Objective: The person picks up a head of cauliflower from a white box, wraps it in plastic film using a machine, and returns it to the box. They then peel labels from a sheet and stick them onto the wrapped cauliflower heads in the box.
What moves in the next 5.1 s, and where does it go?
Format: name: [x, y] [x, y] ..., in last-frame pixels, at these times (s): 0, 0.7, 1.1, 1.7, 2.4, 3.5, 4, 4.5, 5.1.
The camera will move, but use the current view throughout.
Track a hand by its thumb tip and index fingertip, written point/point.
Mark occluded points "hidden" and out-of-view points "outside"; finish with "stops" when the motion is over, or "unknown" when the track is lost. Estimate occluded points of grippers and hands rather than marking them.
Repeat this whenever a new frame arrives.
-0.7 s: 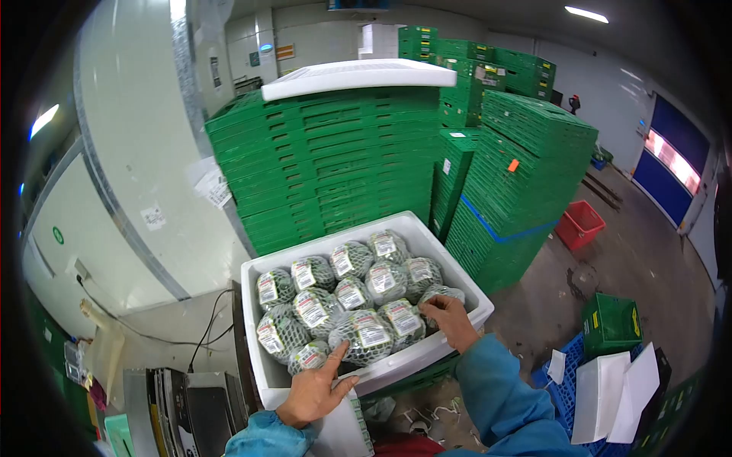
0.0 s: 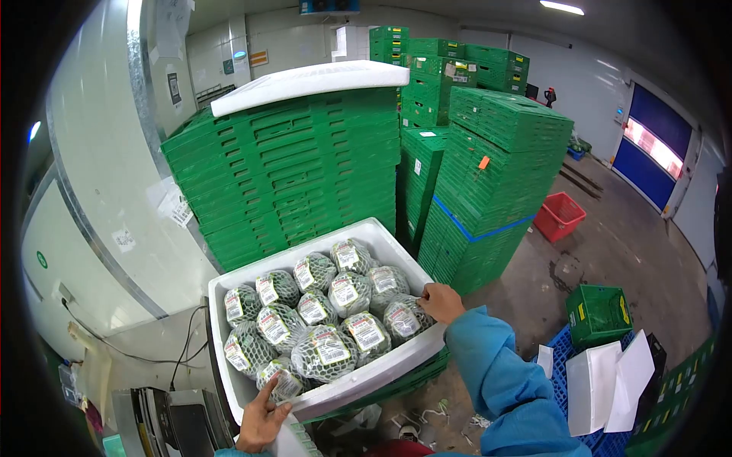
white label backing sheet: [293, 440] [305, 442] [297, 447] [322, 412] [327, 411] [285, 434] [282, 436] [277, 434] [250, 434]
left hand: [291, 406]/[271, 381] [308, 408]/[294, 383] [297, 406]/[288, 384] [301, 389]/[295, 378] [328, 380]/[323, 342] [278, 400]/[275, 361] [265, 399]/[271, 371] [264, 400]/[269, 370] [231, 405]/[225, 371]
right hand: [420, 298]/[428, 293] [383, 319]/[384, 315] [378, 325]/[376, 318] [324, 395]/[322, 386] [349, 333]/[352, 333] [293, 359]/[295, 362] [288, 363]/[292, 360] [292, 370]/[295, 361] [298, 387]/[299, 378]

